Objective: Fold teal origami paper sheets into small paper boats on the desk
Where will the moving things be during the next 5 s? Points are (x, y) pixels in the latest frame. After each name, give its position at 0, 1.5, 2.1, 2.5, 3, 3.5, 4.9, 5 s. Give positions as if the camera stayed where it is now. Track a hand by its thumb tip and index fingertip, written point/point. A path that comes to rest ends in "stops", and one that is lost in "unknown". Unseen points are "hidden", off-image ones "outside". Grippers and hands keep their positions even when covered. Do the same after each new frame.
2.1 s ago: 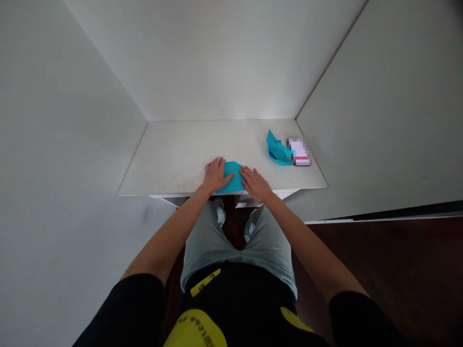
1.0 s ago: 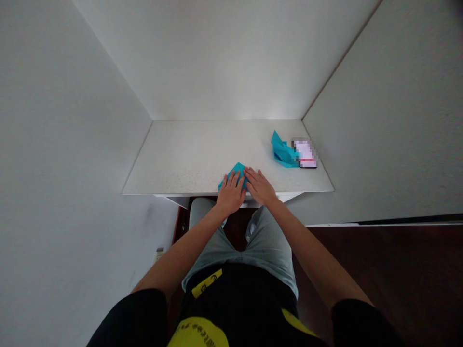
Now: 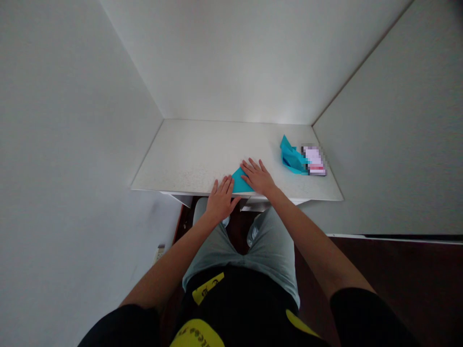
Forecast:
teal origami paper being folded into a boat: (241, 181) (245, 180) (246, 187) (250, 175) (247, 178) (245, 180) (242, 181) (242, 182)
left hand: (240, 197)/(236, 180) (248, 199)/(247, 183) (226, 199)/(233, 185) (229, 173)/(227, 173) (230, 187)/(230, 177) (229, 180)/(228, 174) (229, 178)/(229, 176) (226, 176)/(227, 177)
right hand: (241, 176)/(238, 165) (247, 196)/(247, 180) (266, 199)/(260, 187) (269, 174)/(269, 173) (239, 189)/(236, 179) (233, 199)/(235, 181) (260, 183)/(259, 183) (260, 184)/(259, 185)

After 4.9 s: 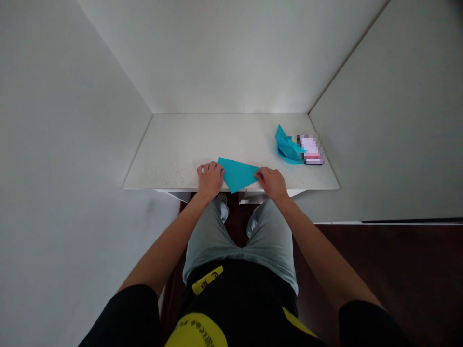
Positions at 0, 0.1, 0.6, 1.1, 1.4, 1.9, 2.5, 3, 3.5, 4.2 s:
left hand: (223, 171)/(224, 170) (221, 170)/(222, 170) (220, 176)/(221, 164) (220, 172)/(222, 167) (215, 179)/(224, 175) (223, 192)/(225, 176) (224, 190)/(225, 177) (220, 171)/(218, 170) (224, 178)/(226, 174) (232, 189)/(233, 187)
right hand: (255, 175)/(255, 176) (255, 176)/(255, 177) (256, 175)/(255, 166) (257, 175)/(256, 170) (258, 176)/(254, 175) (225, 188)/(223, 173) (250, 195)/(254, 174) (258, 170)/(259, 171) (229, 185)/(225, 173) (250, 174)/(250, 165)

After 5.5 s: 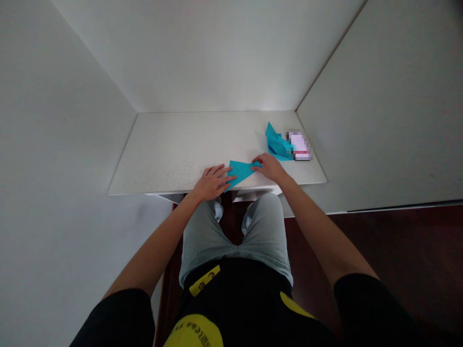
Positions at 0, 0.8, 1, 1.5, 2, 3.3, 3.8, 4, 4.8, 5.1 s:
teal origami paper being folded into a boat: (239, 173) (239, 172) (241, 171) (236, 178) (239, 177) (240, 175) (236, 168) (235, 161) (235, 169) (236, 170)
left hand: (228, 185)/(236, 178) (228, 184)/(235, 177) (228, 183)/(236, 177) (225, 187)/(229, 184) (224, 182)/(229, 180) (234, 170)/(242, 159) (226, 164)/(231, 157) (225, 159)/(227, 154) (236, 176)/(235, 161) (239, 180)/(235, 160)
right hand: (252, 168)/(252, 162) (253, 179)/(251, 169) (258, 178)/(256, 169) (251, 185)/(251, 184) (253, 176)/(251, 174) (247, 163)/(242, 153) (243, 165)/(236, 156) (243, 157)/(237, 152) (243, 166)/(240, 162) (249, 199)/(243, 197)

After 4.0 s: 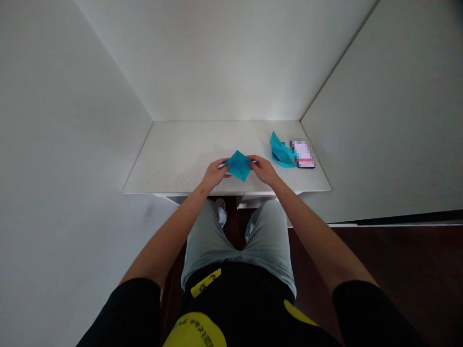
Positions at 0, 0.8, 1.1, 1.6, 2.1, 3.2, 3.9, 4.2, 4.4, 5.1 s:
teal origami paper being folded into a boat: (239, 166) (239, 174) (241, 175) (237, 172) (237, 174) (236, 173) (240, 183) (238, 169) (237, 176) (237, 178)
left hand: (231, 164)/(233, 160) (241, 180)/(240, 166) (243, 184)/(240, 165) (233, 172)/(229, 159) (231, 183)/(235, 173) (235, 184)/(239, 172) (228, 187)/(228, 186) (228, 166)/(227, 166) (225, 173)/(226, 170) (230, 189)/(234, 176)
right hand: (248, 163)/(242, 158) (247, 171)/(245, 167) (252, 201)/(247, 200) (253, 183)/(248, 176) (247, 181)/(242, 169) (243, 180)/(235, 171) (250, 186)/(251, 186) (248, 167)/(249, 166) (248, 175)/(247, 173) (235, 190)/(233, 174)

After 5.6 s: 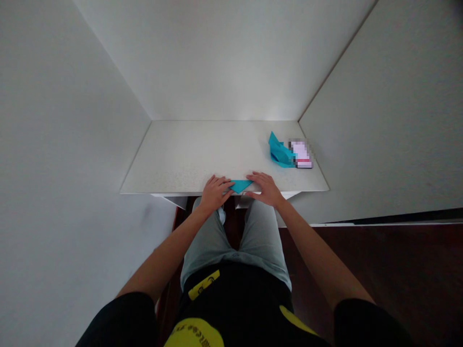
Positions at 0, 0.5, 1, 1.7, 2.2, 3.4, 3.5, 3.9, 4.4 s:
teal origami paper being folded into a boat: (239, 186) (243, 175) (242, 175) (243, 176) (243, 175) (247, 179) (246, 176) (241, 174) (232, 170)
left hand: (233, 190)/(234, 184) (240, 176)/(239, 166) (236, 173)/(236, 167) (237, 174)/(236, 168) (237, 174)/(236, 168) (242, 179)/(240, 174) (243, 185)/(239, 172) (238, 182)/(237, 164) (227, 170)/(226, 166)
right hand: (245, 194)/(245, 178) (247, 177)/(247, 163) (246, 179)/(246, 164) (245, 180)/(244, 164) (244, 179)/(244, 164) (241, 178)/(241, 170) (241, 176)/(241, 169) (241, 175)/(235, 163) (236, 177)/(229, 165)

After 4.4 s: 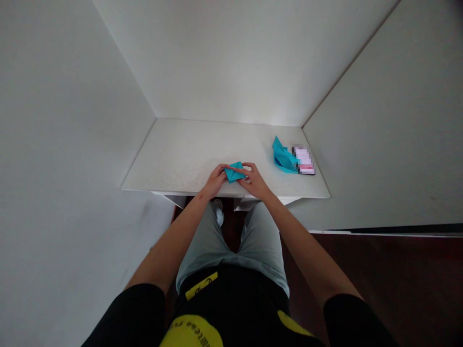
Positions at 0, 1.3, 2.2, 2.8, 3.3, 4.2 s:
teal origami paper being folded into a boat: (235, 173) (243, 166) (251, 172) (262, 184) (283, 195) (304, 185)
left hand: (230, 172)/(230, 168) (227, 164)/(223, 167) (245, 181)/(241, 179) (252, 189)/(243, 192) (264, 193)/(259, 197) (232, 175)/(229, 165)
right hand: (239, 180)/(233, 167) (259, 165)/(259, 169) (250, 179)/(251, 176) (275, 185)/(271, 197) (306, 197)/(301, 193) (312, 198)/(308, 192)

